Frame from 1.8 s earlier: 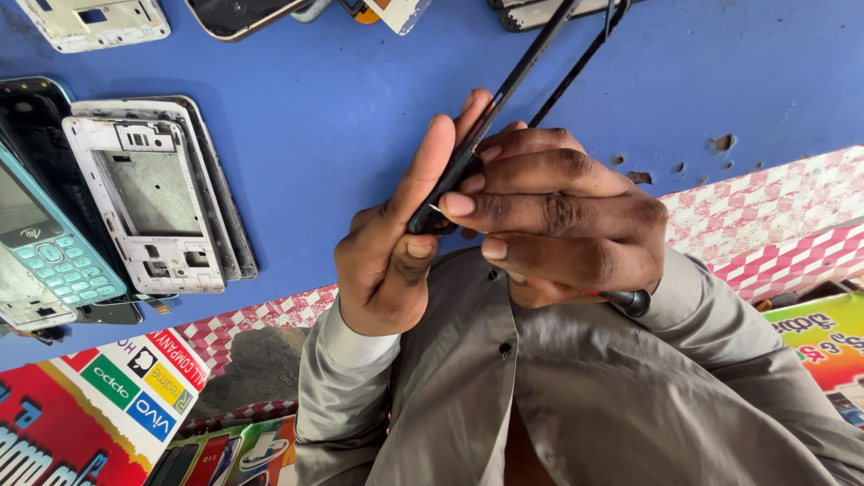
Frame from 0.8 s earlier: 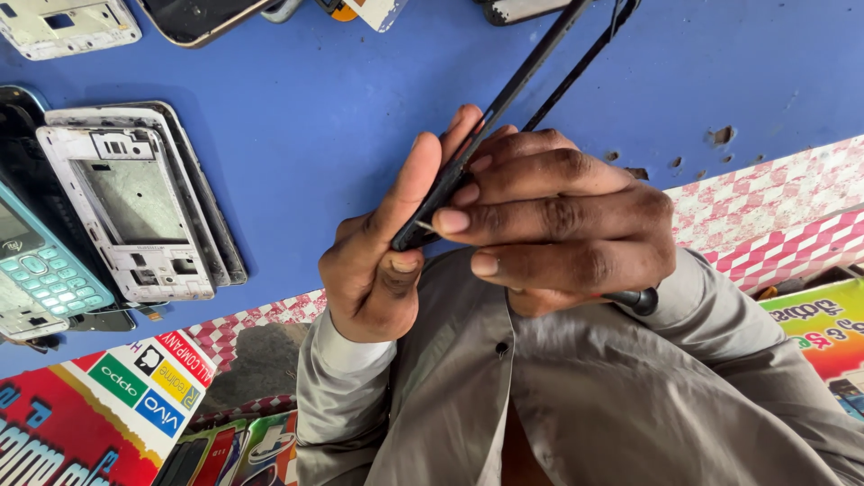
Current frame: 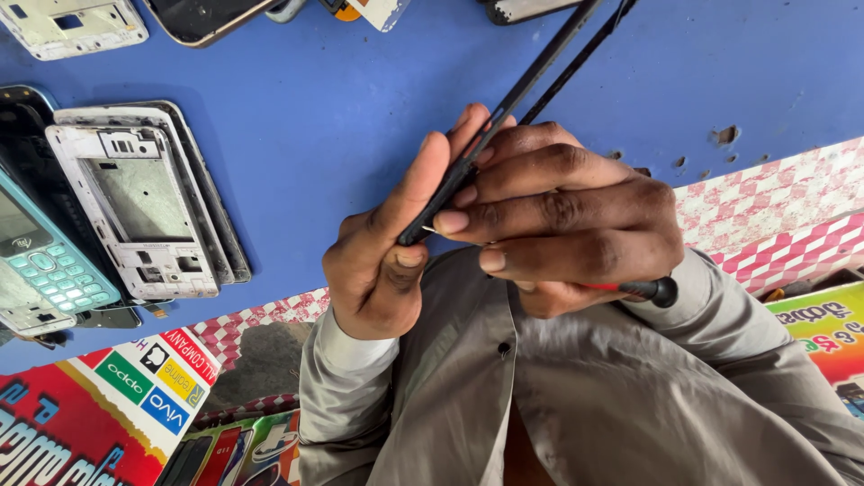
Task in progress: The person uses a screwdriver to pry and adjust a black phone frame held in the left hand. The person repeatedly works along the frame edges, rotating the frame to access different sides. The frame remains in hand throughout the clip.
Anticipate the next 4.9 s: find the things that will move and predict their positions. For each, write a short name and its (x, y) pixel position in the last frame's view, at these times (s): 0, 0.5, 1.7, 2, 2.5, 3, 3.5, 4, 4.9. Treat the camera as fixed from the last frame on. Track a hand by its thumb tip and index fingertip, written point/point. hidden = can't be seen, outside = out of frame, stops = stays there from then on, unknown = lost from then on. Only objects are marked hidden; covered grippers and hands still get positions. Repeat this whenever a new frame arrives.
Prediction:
black phone frame: (510, 105) (526, 83) (520, 85) (524, 90) (529, 93) (526, 91) (526, 83) (500, 107) (437, 39)
red and black screwdriver: (578, 275) (580, 268) (563, 270) (564, 272) (562, 268) (552, 268) (556, 260) (522, 275) (498, 227)
left hand: (411, 242)/(432, 134) (412, 238)/(433, 119) (423, 227)/(432, 121) (423, 223)/(435, 123) (428, 219)/(442, 131) (424, 212)/(435, 125) (413, 211)/(430, 122) (386, 236)/(420, 130) (351, 105)/(412, 59)
right hand: (493, 247)/(499, 255) (495, 242)/(512, 243) (482, 231)/(494, 249) (479, 238)/(492, 256) (490, 231)/(494, 246) (493, 220)/(490, 244) (492, 224)/(489, 233) (469, 259)/(457, 256) (456, 210)/(431, 199)

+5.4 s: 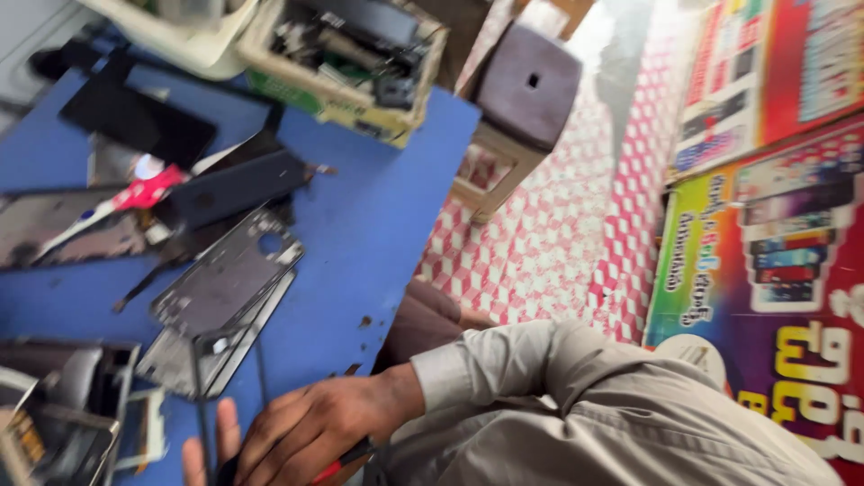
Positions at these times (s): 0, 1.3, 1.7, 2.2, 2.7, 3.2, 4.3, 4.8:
black phone frame: (219, 412) (228, 417) (232, 417) (237, 413) stops
red and black screwdriver: (327, 472) (352, 454) (346, 460) (356, 444) (360, 440) (354, 432) stops
left hand: outside/(212, 417) outside/(255, 418) outside/(248, 426) outside/(227, 417) outside/(237, 426) outside/(239, 427) outside/(236, 422) outside/(227, 422)
right hand: outside (315, 480)/(297, 475) outside/(294, 481) (322, 477)/(306, 463) (315, 464)/(313, 453) (309, 461)/(308, 450) (310, 465)/(309, 462) outside/(320, 465)

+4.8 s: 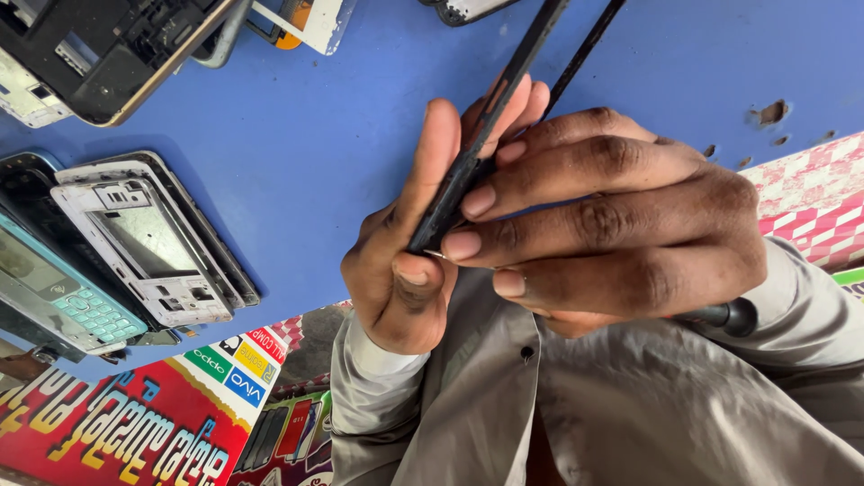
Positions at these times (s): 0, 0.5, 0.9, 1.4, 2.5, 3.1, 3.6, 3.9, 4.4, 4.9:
black phone frame: (502, 100) (499, 94) (494, 86) (496, 75) (539, 45) (547, 45) (547, 90) (535, 92) (524, 98) (516, 110)
red and black screwdriver: (618, 297) (625, 294) (618, 294) (619, 295) (628, 288) (620, 266) (598, 275) (594, 278) (604, 288) (606, 295)
left hand: (403, 267)/(447, 86) (432, 263)/(437, 73) (451, 246)/(435, 85) (458, 234)/(433, 102) (479, 212)/(459, 92) (482, 212)/(469, 81) (338, 349)/(442, 54) (324, 343)/(448, 79) (299, 330)/(461, 109) (297, 321)/(452, 125)
right hand: (522, 310)/(533, 277) (517, 298)/(525, 276) (508, 299)/(522, 274) (507, 285)/(524, 269) (521, 249)/(532, 249) (513, 235)/(536, 237) (494, 240)/(510, 238) (482, 233)/(501, 237) (510, 248)/(508, 259) (498, 257)/(508, 271)

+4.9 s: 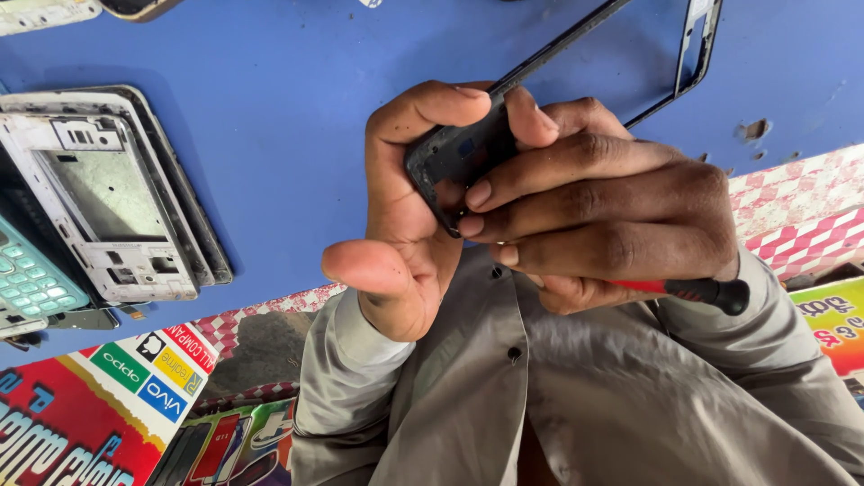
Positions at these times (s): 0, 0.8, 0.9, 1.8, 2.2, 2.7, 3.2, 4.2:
black phone frame: (562, 84) (548, 93) (547, 93) (544, 99) (542, 96) (540, 98) (550, 97) (558, 96)
red and black screwdriver: (616, 279) (624, 282) (625, 282) (609, 281) (590, 287) (572, 293) (583, 287) (593, 283)
left hand: (321, 277)/(474, 104) (315, 279)/(459, 96) (320, 279)/(460, 98) (332, 262)/(463, 127) (328, 249)/(450, 139) (317, 243)/(438, 144) (314, 265)/(468, 135) (324, 265)/(467, 145)
right hand: (509, 239)/(519, 254) (506, 254)/(517, 266) (505, 255)/(523, 263) (502, 285)/(514, 268) (491, 281)/(495, 266) (481, 289)/(477, 260) (486, 273)/(501, 260) (496, 268)/(508, 250)

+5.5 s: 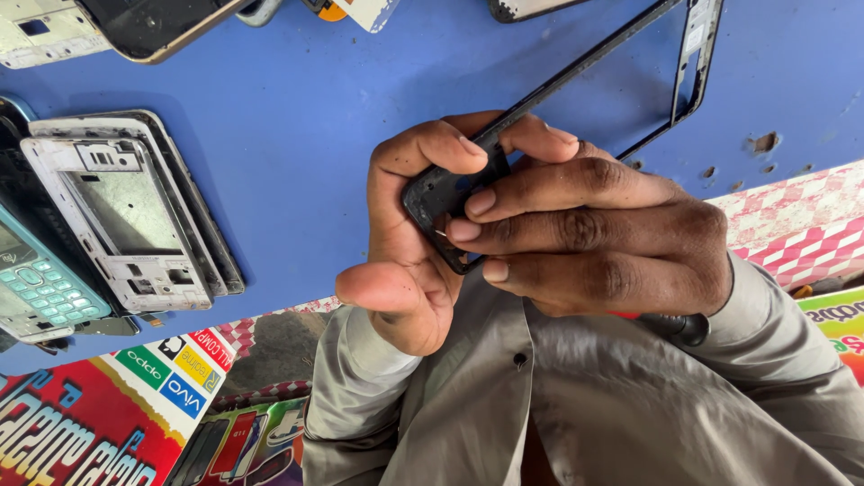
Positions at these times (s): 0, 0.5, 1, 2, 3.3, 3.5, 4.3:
left hand: (337, 294)/(474, 157) (334, 290)/(476, 155) (335, 296)/(479, 166) (341, 292)/(479, 154) (371, 300)/(493, 153) (371, 312)/(493, 160) (375, 313)/(495, 168)
right hand: (494, 282)/(505, 268) (495, 283)/(510, 267) (501, 289)/(501, 276) (497, 262)/(496, 269) (503, 255)/(499, 263) (489, 256)/(495, 265) (493, 248)/(502, 271)

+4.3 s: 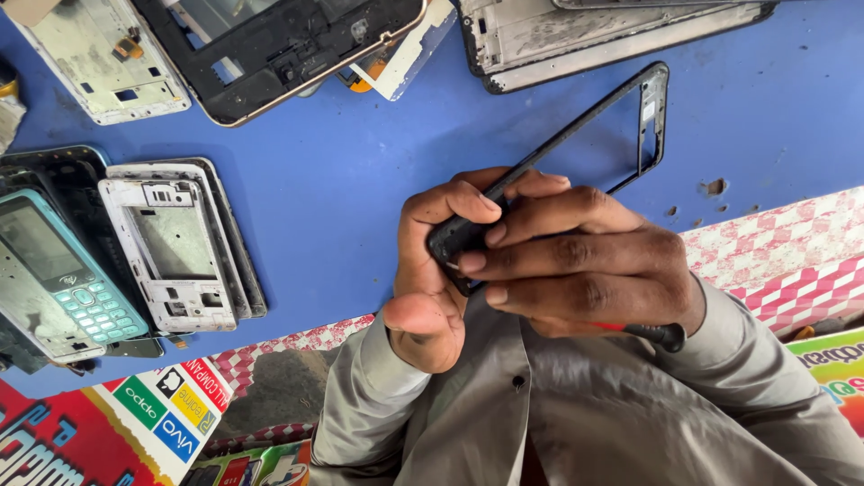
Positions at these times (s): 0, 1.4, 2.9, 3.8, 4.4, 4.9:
black phone frame: (548, 162) (552, 159) (583, 166) (576, 153) (557, 159) (563, 162)
red and black screwdriver: (586, 319) (582, 317) (583, 335) (583, 333) (593, 329) (592, 335)
left hand: (390, 323)/(490, 206) (390, 331)/(498, 201) (432, 328)/(525, 176) (438, 296)/(498, 170) (439, 319)/(494, 157) (434, 314)/(486, 166)
right hand: (490, 276)/(497, 294) (487, 275)/(496, 291) (509, 312)/(528, 311) (503, 326)/(516, 315) (508, 319)/(531, 311) (508, 307)/(519, 318)

